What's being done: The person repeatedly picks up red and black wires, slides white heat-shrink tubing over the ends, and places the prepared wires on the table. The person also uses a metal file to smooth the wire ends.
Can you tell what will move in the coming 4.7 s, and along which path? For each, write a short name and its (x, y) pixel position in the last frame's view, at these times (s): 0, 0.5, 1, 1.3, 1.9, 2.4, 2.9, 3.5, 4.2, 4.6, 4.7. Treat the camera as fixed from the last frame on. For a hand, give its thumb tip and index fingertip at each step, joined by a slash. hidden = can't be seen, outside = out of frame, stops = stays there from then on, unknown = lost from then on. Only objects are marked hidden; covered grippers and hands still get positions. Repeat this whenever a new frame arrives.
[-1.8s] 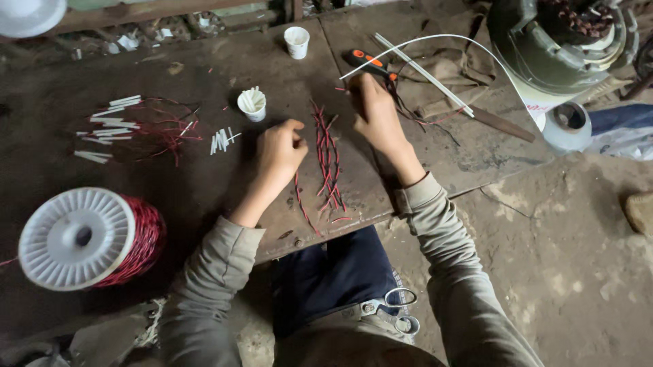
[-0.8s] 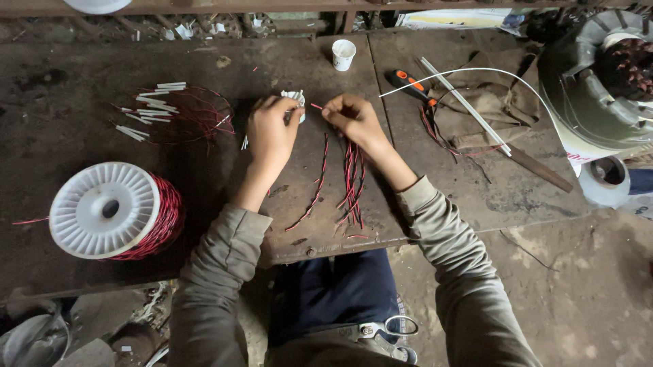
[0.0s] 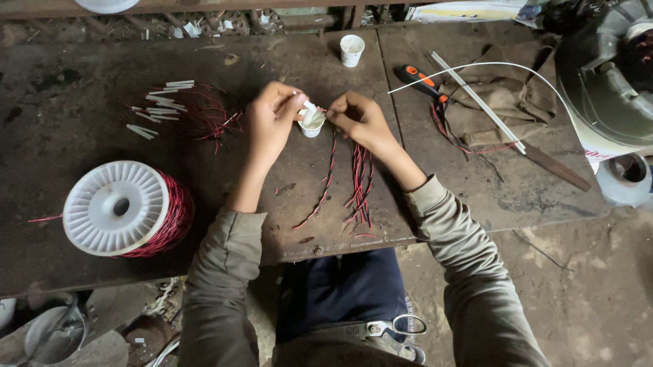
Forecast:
red and black twisted wire: (357, 151) (358, 150) (356, 149) (353, 151) (348, 154) (354, 156) (360, 157) (359, 166) hidden hidden hidden
red and black twisted wire: (328, 183) (328, 183) (328, 183) (328, 183) (328, 183) (328, 183) (328, 183) (320, 181) (328, 153) stops
short white tubing piece: (307, 105) (305, 97) (304, 95) (310, 98) (308, 96) (327, 109) (350, 114) (348, 111) hidden hidden hidden
short white tubing piece: hidden hidden hidden hidden hidden hidden (315, 150) (330, 149) (298, 95) stops
left hand: (301, 97)/(301, 96) (292, 87)/(294, 88) (292, 88)/(291, 91) (298, 90)/(297, 95) (303, 93)/(300, 89) (323, 107)/(318, 100) (325, 147)/(318, 142) (338, 156)/(327, 154) (285, 84)/(290, 86) stops
right hand: (330, 116)/(333, 114) (332, 113)/(336, 113) (332, 110)/(332, 112) (326, 110)/(328, 104) (340, 111)/(341, 78) (335, 104)/(330, 95) (353, 103)/(363, 92) (342, 141)/(349, 148) (325, 136)/(324, 133) stops

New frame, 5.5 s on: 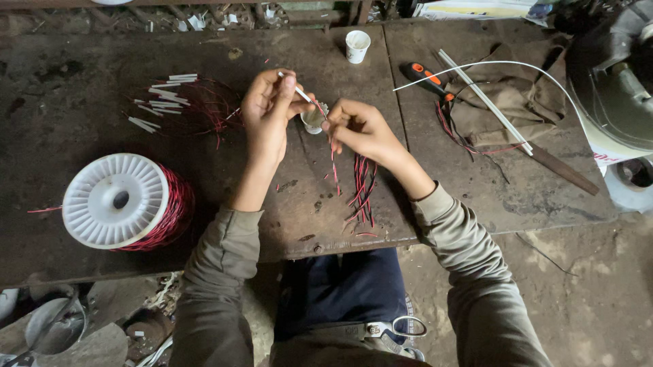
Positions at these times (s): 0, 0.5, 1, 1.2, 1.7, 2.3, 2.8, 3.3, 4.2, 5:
red and black twisted wire: (332, 151) (338, 140) (348, 128) (350, 131) (339, 131) (344, 139) (356, 125) (345, 134) (345, 133) (347, 129)
short white tubing piece: (300, 92) (317, 97) (325, 89) (330, 78) (323, 87) (321, 92) (332, 80) (321, 100) (320, 106) (320, 91)
short white tubing piece: hidden hidden hidden hidden (309, 104) (309, 122) (306, 94) (289, 76) (295, 80) (316, 92)
paper cup of white tubing pieces: (314, 119) (314, 119) (314, 119) (314, 119) (312, 121) (317, 119) (340, 129) stops
left hand: (290, 80)/(293, 76) (314, 95)/(321, 84) (319, 102)/(322, 92) (314, 118)/(300, 114) (306, 111)/(301, 110) (302, 118)/(292, 113) (303, 91)/(297, 77) (293, 83)/(281, 61) (297, 89)/(286, 66) (320, 105)/(318, 76)
right hand: (331, 130)/(330, 129) (333, 116)/(330, 119) (344, 100)/(335, 90) (344, 100)/(338, 86) (335, 109)/(329, 98) (333, 111)/(327, 103) (343, 100)/(338, 96) (336, 114)/(327, 116) (335, 114)/(328, 116) (335, 102)/(336, 89)

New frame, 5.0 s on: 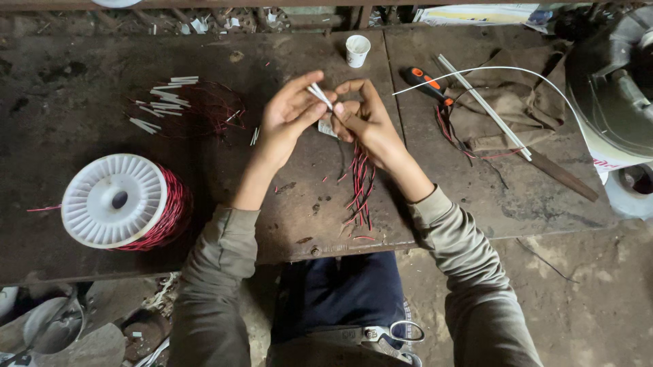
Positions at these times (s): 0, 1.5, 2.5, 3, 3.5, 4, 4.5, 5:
red and black twisted wire: hidden (380, 166) (380, 166) (380, 166) (380, 166) (380, 166) (380, 166) (366, 157)
red and black twisted wire: (347, 133) (426, 321) (430, 340) (426, 345) (411, 353) (416, 287) (282, 137) (240, 176)
short white tubing piece: (321, 96) (422, 319) (424, 351) (429, 357) outside hidden hidden hidden
left hand: (321, 109)/(320, 81) outside (366, 357)/outside outside outside (433, 366)/(477, 357) (282, 146)/(278, 114) (247, 103)/(247, 79)
right hand: (336, 107)/(337, 94) (471, 326)/(452, 315) outside (493, 364)/(476, 341) outside/(466, 360) (467, 297)/(440, 270) (377, 129)/(386, 124) (362, 105)/(366, 93)

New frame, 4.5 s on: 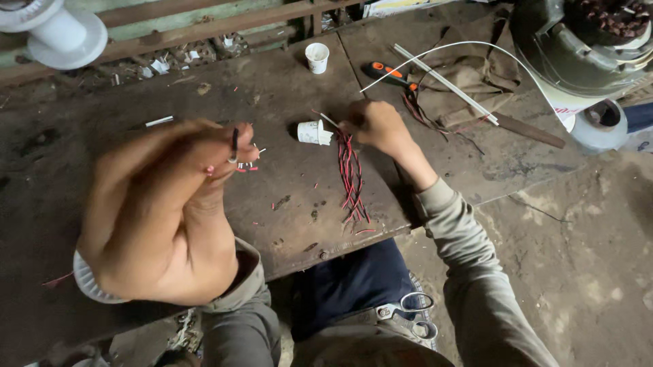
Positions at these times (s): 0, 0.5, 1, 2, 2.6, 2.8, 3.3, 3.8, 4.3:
red and black twisted wire: (348, 158) (332, 156) outside hidden hidden hidden hidden hidden hidden
red and black twisted wire: (235, 158) (206, 201) (202, 204) (259, 165) (290, 162) (296, 173) (281, 140) (326, 200) (333, 220)
left hand: (237, 166)/(226, 138) (195, 134)/(189, 113) (199, 137)/(199, 114) (246, 170)/(242, 158) (284, 149)/(277, 128) (275, 144)/(267, 131) (272, 149)/(266, 131) (265, 148)/(255, 135) (258, 152)/(250, 134)
right hand: (345, 126)/(352, 119) (326, 107)/(328, 94) (413, 348)/(415, 327) outside/(452, 363) (316, 135)/(323, 120) (305, 138)/(318, 125) (299, 142)/(314, 129) (296, 148)/(310, 133) (292, 153)/(306, 133)

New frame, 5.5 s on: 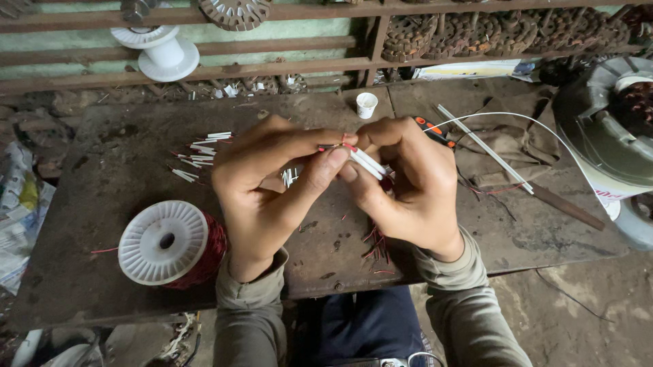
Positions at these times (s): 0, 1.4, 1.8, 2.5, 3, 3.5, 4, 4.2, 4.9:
red and black twisted wire: (389, 181) hidden hidden hidden (376, 202) (389, 197) (395, 192) (400, 193) (400, 200)
red and black twisted wire: (388, 178) hidden hidden hidden (369, 194) (383, 191) (397, 183) (410, 181) (403, 190)
short white tubing piece: (365, 166) hidden hidden (385, 181) (398, 172) (411, 163) (429, 157) stops
left hand: (340, 151)/(340, 133) (325, 158)/(317, 146) (332, 154)/(324, 168) (355, 172)/(335, 156) (359, 188)/(352, 146) (374, 165)/(355, 148) (361, 147)/(355, 176) (382, 179)/(366, 142) (370, 158)/(377, 153)
right hand: (351, 164)/(363, 146) (349, 173)/(347, 161) (353, 178)/(353, 169) (360, 179)/(365, 170) (374, 168)/(370, 168) (384, 168)/(384, 169) (405, 164)/(403, 159) (420, 156)/(413, 163) (409, 165)/(407, 172)

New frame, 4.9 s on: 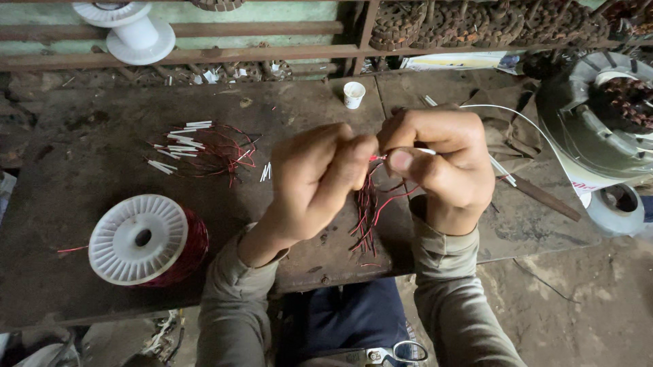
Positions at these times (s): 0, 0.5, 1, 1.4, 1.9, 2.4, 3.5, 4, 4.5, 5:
red and black twisted wire: (396, 197) (405, 199) (409, 197) (403, 204) (521, 136) (422, 208) (237, 144) (240, 162) hidden hidden
red and black twisted wire: (399, 186) (404, 189) (403, 187) (399, 194) (506, 127) (420, 206) (236, 146) (241, 165) hidden hidden
short white tubing piece: (424, 152) hidden hidden hidden hidden hidden (200, 130) (196, 129) stops
red and black twisted wire: hidden hidden hidden hidden hidden hidden hidden hidden (362, 192) (391, 174)
left hand: (365, 152)/(373, 147) (383, 159)/(371, 147) (334, 154)/(332, 202) (392, 161)/(373, 140) (377, 147)/(369, 168) (393, 148)/(396, 128) (162, 125)/(163, 124) (223, 150)/(221, 144) (291, 167)/(281, 161) (262, 150)/(261, 149)
right hand: (406, 160)/(403, 166) (408, 158)/(399, 165) (427, 141)/(423, 163) (406, 145)/(400, 163) (407, 149)/(395, 135) (417, 152)/(412, 151) (245, 139)/(257, 139) (353, 117)/(358, 113) (376, 158)/(381, 158) (389, 146)/(391, 144)

